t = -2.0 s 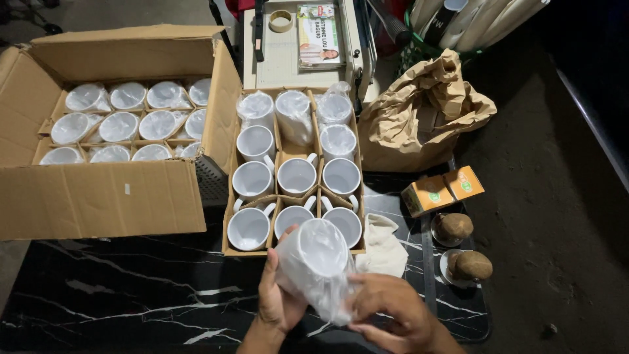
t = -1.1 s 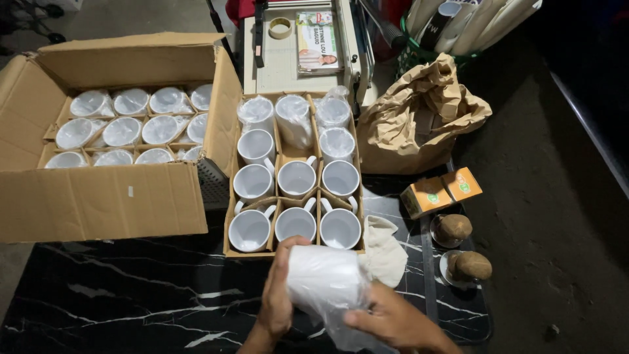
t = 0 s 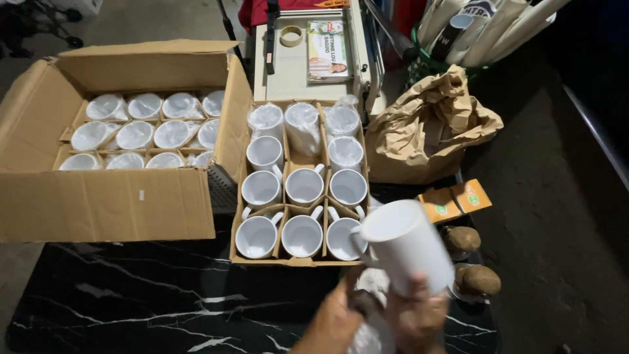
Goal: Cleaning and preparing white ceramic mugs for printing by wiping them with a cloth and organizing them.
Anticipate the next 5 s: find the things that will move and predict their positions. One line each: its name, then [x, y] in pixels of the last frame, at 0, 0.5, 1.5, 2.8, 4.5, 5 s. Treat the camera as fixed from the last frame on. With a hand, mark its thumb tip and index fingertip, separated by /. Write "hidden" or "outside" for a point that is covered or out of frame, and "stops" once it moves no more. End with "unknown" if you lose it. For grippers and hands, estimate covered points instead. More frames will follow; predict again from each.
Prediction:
white ceramic mug: [408, 246] [447, 251] [369, 288] [347, 314] [334, 279] [360, 304]
clear plastic bag: [366, 329] [307, 140] [310, 149] stops
white wiping cloth: [374, 283] [374, 283] [374, 283] [368, 271] hidden hidden
left hand: [361, 310]/[363, 275] [296, 142]/[300, 125] [365, 293]/[360, 249] [351, 311]/[346, 261] [315, 259]/[324, 244] [342, 303]/[362, 258]
right hand: [413, 278]/[418, 259] [466, 271]/[460, 253] [406, 246]/[404, 249] [378, 293]/[367, 274] unknown

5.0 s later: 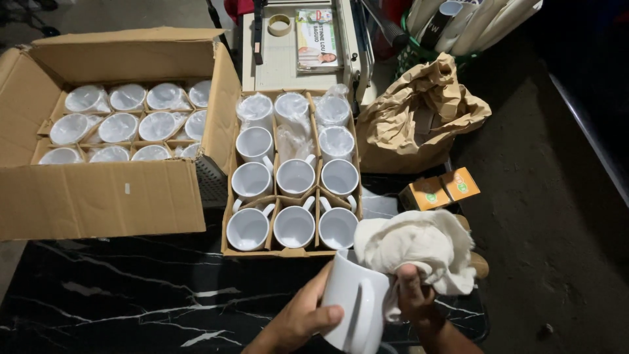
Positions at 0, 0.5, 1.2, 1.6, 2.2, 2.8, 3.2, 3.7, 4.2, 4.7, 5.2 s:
white ceramic mug: [352, 303] [326, 261] [344, 265] [288, 122] [294, 124] [296, 140] [297, 142] [301, 146] [300, 139] [296, 144] [293, 143]
white wiping cloth: hidden [402, 295] [410, 249] [424, 267] [424, 269] [427, 273] [424, 267] [428, 272] [426, 272] [436, 261] [376, 284]
left hand: [333, 304]/[353, 255] [317, 278]/[310, 241] [336, 291]/[333, 220] [290, 145]/[293, 95] [289, 146]/[303, 103] [294, 131]/[317, 126] [303, 135]/[320, 134] [302, 140]/[321, 136] [298, 152]/[299, 142] [296, 160]/[291, 154] [278, 191]/[275, 186]

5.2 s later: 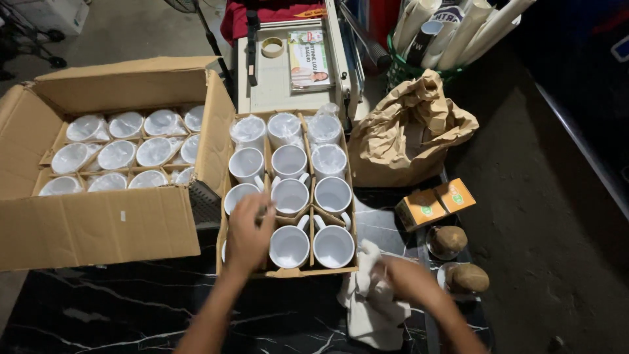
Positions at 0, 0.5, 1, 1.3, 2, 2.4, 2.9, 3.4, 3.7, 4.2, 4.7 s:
white ceramic mug: [328, 161] [326, 163] [334, 158] [329, 176] [314, 257] [339, 278] [365, 257] [411, 229] [420, 237] [428, 260] [400, 280]
clear plastic bag: [328, 160] [326, 163] [333, 157] [330, 174] [341, 263] [353, 283] [322, 271] [352, 282] [333, 160] [329, 165] [326, 169]
white wiping cloth: [374, 300] [345, 313] stops
left hand: [274, 210]/[272, 205] [294, 254]/[279, 229] [294, 256]/[281, 230] [294, 251]/[275, 224] [291, 258]/[293, 230] [296, 257]/[309, 250] [280, 264]/[282, 248] [321, 276]/[334, 270] [318, 169]/[314, 166] [362, 161]/[349, 159] [389, 293]/[384, 244]
right hand: [378, 272]/[377, 264] [319, 177]/[325, 169] [324, 169]/[331, 168] [344, 205]/[341, 197] [383, 266]/[375, 251] [363, 298]/[359, 276] [395, 262]/[371, 249] [443, 253]/[421, 238] [453, 259]/[436, 240] [457, 279]/[438, 260] [429, 288]/[407, 284]

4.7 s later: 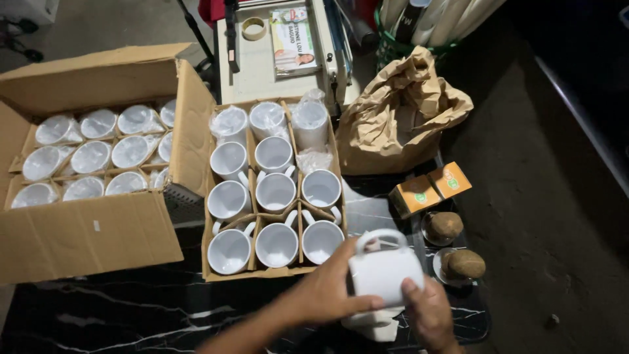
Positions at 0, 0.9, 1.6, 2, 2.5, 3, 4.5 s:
white ceramic mug: [385, 275] [265, 302] [292, 331] [304, 314] [299, 297] [283, 291] [315, 291]
white wiping cloth: [378, 325] [383, 265] [342, 322] outside [351, 311] [286, 343] [301, 316]
left hand: [373, 291]/[369, 238] [231, 292]/[261, 269] [279, 293]/[295, 262] [306, 333]/[288, 286] [294, 301]/[288, 257] [266, 280]/[320, 263] [317, 317]/[306, 274]
right hand: [417, 279]/[395, 275] [408, 254]/[410, 242] outside/[303, 324] [346, 304]/[331, 279] [350, 284]/[351, 274] [341, 336]/[328, 309] [342, 300]/[341, 235]

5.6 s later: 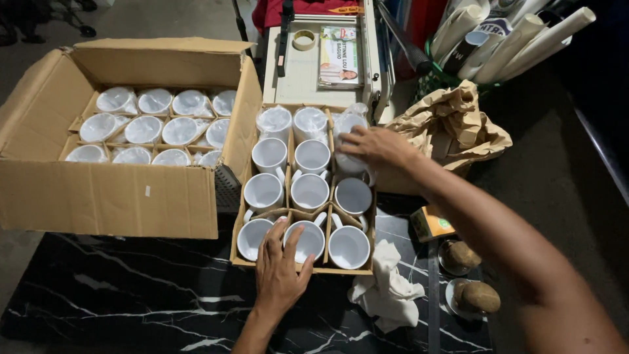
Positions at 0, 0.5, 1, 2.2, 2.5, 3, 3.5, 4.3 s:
white ceramic mug: [350, 123] [350, 123] [351, 123] [355, 244] [356, 257] [386, 266] [432, 236] [450, 262]
clear plastic bag: [351, 118] [351, 118] [352, 118] [351, 231] [343, 240] [328, 258] [363, 287] [354, 114]
left hand: [312, 257]/[300, 224] [313, 255]/[301, 223] [312, 254]/[302, 222] [317, 215]/[325, 205] [302, 214]/[311, 207] [271, 238]/[281, 235] [344, 276]/[361, 266] [375, 127]/[358, 127]
right hand: [370, 145]/[339, 144] [365, 171]/[349, 163] [341, 140]/[348, 137] [372, 258]/[356, 236] [375, 275]/[359, 256] [396, 273]/[386, 250] [417, 258]/[424, 245] [431, 287]/[440, 275]

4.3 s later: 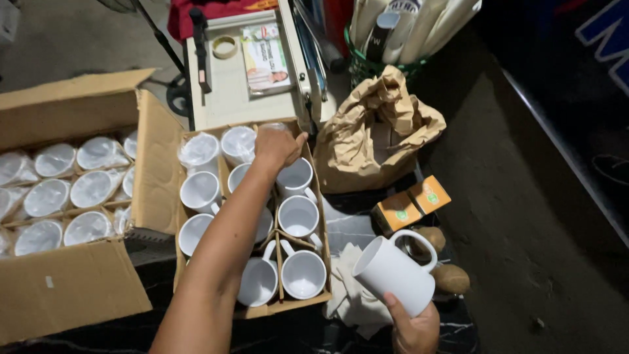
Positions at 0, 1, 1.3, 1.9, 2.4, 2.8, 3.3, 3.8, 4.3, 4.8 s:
white ceramic mug: [395, 276] [294, 318] [274, 318] outside outside [270, 335] outside outside [242, 334] [301, 292]
clear plastic bag: [276, 130] [266, 141] stops
white wiping cloth: [352, 293] [351, 280] [367, 265] [339, 298] outside [356, 298] outside outside [371, 286] [335, 335]
left hand: [304, 138]/[287, 141] [262, 322]/[288, 296] [238, 319]/[273, 296] [276, 352]/[285, 306] [264, 346]/[286, 349] [236, 334]/[253, 289] outside/[250, 326] outside [212, 336]/[226, 299] [281, 306]/[271, 263]
right hand: [389, 295]/[397, 277] [339, 303]/[344, 260] [373, 272]/[373, 251] [341, 313]/[330, 292] outside [304, 350]/[310, 306] outside outside [360, 297]/[364, 276] [325, 309]/[323, 246]

